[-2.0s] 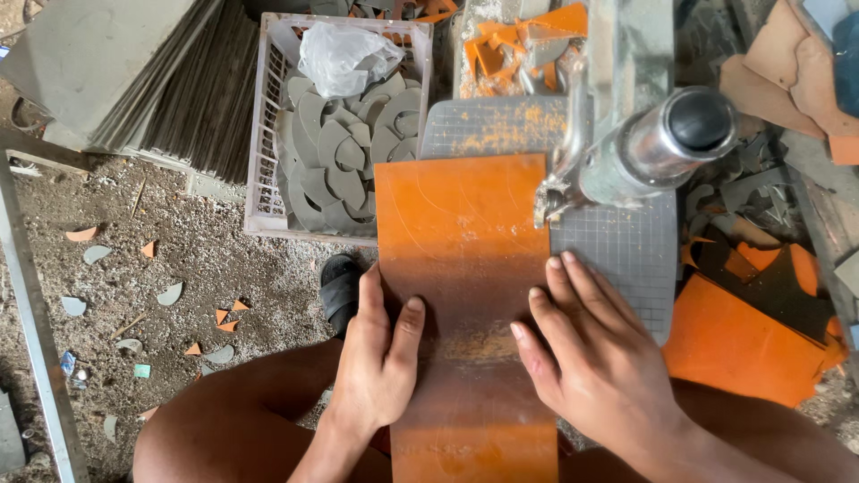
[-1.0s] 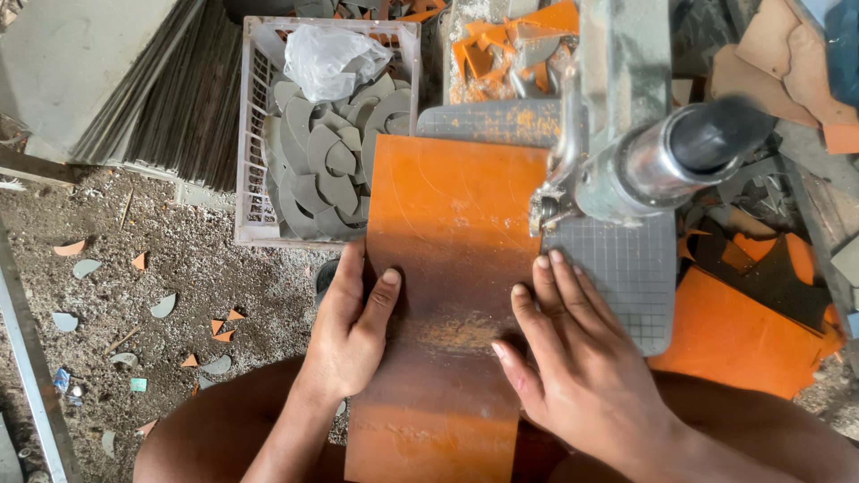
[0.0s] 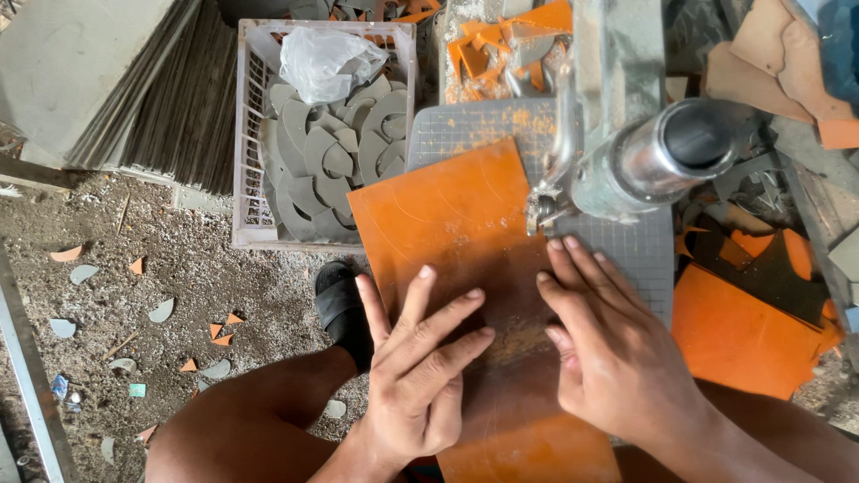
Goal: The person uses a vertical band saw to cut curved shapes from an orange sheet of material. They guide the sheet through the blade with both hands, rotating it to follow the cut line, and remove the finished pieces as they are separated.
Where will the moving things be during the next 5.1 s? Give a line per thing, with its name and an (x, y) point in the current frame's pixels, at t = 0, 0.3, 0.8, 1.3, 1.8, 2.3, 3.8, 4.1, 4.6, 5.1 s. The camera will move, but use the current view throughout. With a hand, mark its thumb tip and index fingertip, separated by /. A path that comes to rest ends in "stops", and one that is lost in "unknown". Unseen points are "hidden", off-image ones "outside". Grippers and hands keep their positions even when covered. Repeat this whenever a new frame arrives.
orange sheet with brown band: (486, 335) (502, 329) (542, 323) (550, 325) (576, 317) (620, 288) (636, 292) (644, 273) (644, 257) (643, 242)
left hand: (444, 358)/(483, 336) (483, 379)/(517, 357) (564, 394)/(581, 372) (589, 406)/(611, 379) (473, 354)/(477, 223) (542, 383)/(476, 242) (460, 335)/(472, 266) (472, 332)/(478, 271) (462, 301)/(484, 260) (477, 306)/(487, 252)
right hand: (564, 323)/(547, 285) (588, 317)/(560, 279) (604, 269)/(618, 233) (596, 319)/(600, 269) (619, 281)/(612, 238) (555, 357)/(584, 293) (564, 350)/(572, 285) (575, 339)/(584, 272) (571, 312)/(587, 241) (576, 292)/(586, 224)

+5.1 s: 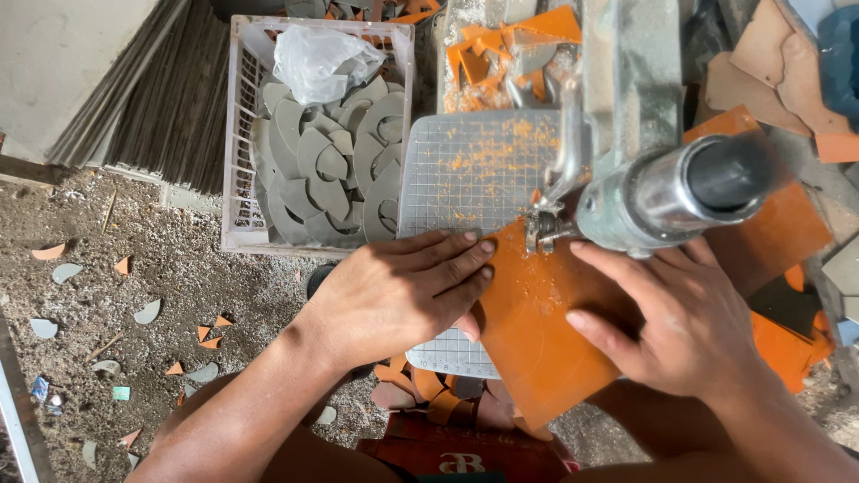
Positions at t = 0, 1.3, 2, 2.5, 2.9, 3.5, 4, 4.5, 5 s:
orange sheet with brown band: (638, 268) (631, 231) (629, 209) (616, 197) (602, 179) (584, 144) (544, 109) (511, 94) (481, 99)
left hand: (468, 327)/(479, 271) (481, 302)/(485, 249) (486, 295)/(487, 240) (493, 284)/(487, 228) (499, 276)/(486, 224) (492, 273)/(479, 216) (502, 269)/(473, 217) (510, 265)/(471, 222) (425, 255)/(470, 230)
right hand: (569, 315)/(580, 245) (587, 247)/(604, 221) (591, 215)/(614, 189) (589, 198)/(607, 145) (623, 236)/(671, 168) (554, 309)/(592, 243) (569, 287)/(603, 224) (579, 264)/(610, 221) (582, 236)/(598, 213)

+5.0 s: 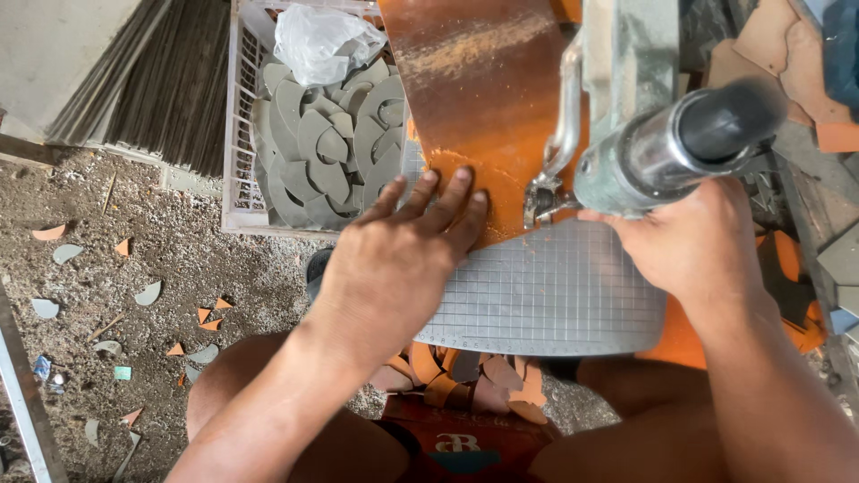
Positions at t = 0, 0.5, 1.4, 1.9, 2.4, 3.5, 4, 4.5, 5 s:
orange sheet with brown band: (486, 67) (448, 74) (381, 156) (377, 172) (376, 179) (376, 168) (373, 144) (398, 124) (423, 71)
left hand: (430, 223)/(474, 199) (425, 224)/(462, 209) (505, 302)/(491, 241) (503, 305)/(503, 249) (507, 301)/(504, 246) (508, 287)/(503, 227) (519, 234)/(506, 180) (504, 237)/(503, 183) (479, 278)/(451, 245)
right hand: (583, 206)/(600, 183) (616, 170)/(637, 161) (573, 132)/(573, 102) (570, 198)/(576, 137) (524, 303)/(578, 100) (531, 283)/(551, 133) (527, 256)/(559, 96) (560, 242)/(564, 116) (579, 164)/(590, 155)

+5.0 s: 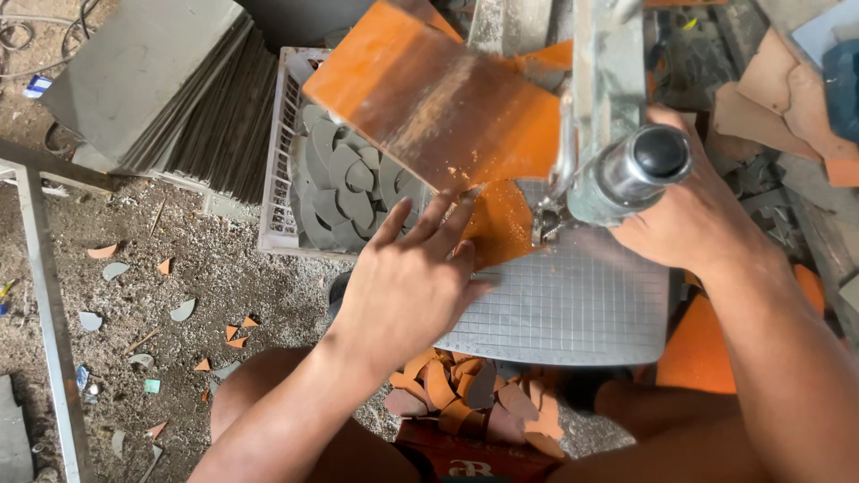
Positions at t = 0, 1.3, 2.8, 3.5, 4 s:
orange sheet with brown band: (443, 110) (646, 204) (644, 194) (650, 180) (644, 164)
small curved orange piece: (494, 225) (477, 363) hidden hidden hidden
left hand: (486, 288)/(462, 258) (477, 349)/(462, 322) (505, 243)/(505, 212) (531, 319)/(509, 251) (544, 302)/(515, 241)
right hand: (579, 190)/(589, 183) (612, 353)/(596, 283) (578, 332)/(572, 248) (580, 312)/(588, 235) (587, 300)/(586, 173)

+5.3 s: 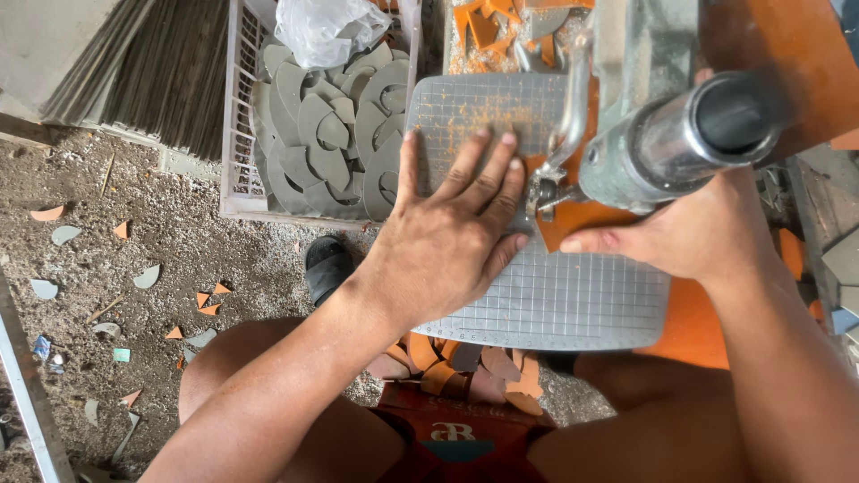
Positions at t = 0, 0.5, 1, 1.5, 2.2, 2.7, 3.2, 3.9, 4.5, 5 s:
orange sheet with brown band: (698, 121) (716, 137) (739, 204) (741, 233) (731, 280) (708, 353) (602, 381) (569, 369) (561, 356) (554, 346)
left hand: (525, 235)/(517, 166) (507, 207)/(524, 155) (512, 190)/(538, 155) (480, 235)/(496, 181) (534, 393)/(501, 394) (648, 443)/(667, 420) (528, 440)/(525, 452) (489, 398)/(471, 413) (489, 384)/(478, 405) (485, 363)/(466, 388)
right hand: (572, 256)/(633, 136) (556, 248)/(612, 166) (539, 249)/(613, 159) (572, 253)/(606, 184) (559, 253)/(614, 185) (557, 246)/(626, 214) (613, 324)/(618, 286) (594, 305)/(605, 286) (594, 283)/(605, 272) (593, 274)/(606, 265)

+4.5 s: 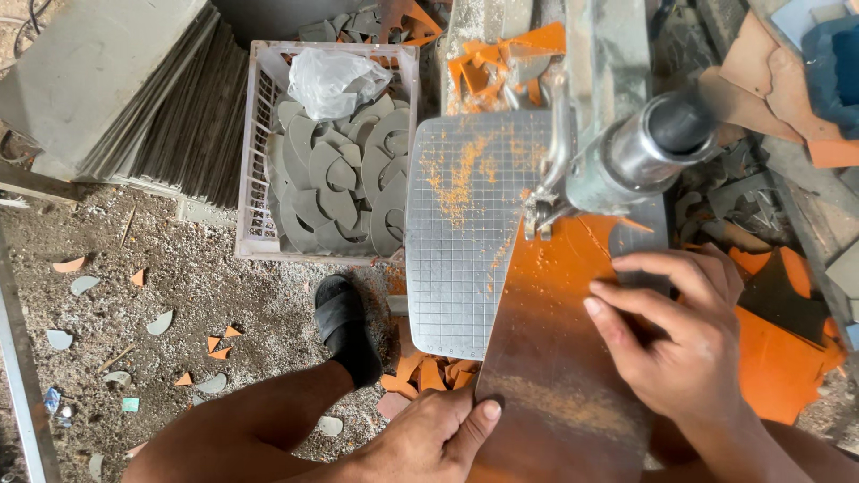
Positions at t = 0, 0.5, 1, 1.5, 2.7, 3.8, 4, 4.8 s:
orange sheet with brown band: (564, 376) (555, 365) (537, 359) (529, 361) (484, 315) (466, 272) (449, 267) (454, 223)
left hand: (495, 407)/(486, 431) (489, 384)/(472, 413) outside/(566, 415) (559, 475)/(548, 433) (455, 397)/(468, 370) (413, 264)/(406, 221) (491, 296)/(443, 232) (479, 233)/(472, 169)
right hand: (590, 300)/(599, 289) (588, 292)/(599, 283) (588, 276)/(599, 270) (591, 275)/(597, 266) (580, 265)/(583, 247) (576, 274)/(582, 245) (599, 273)/(595, 220) (578, 267)/(610, 254)

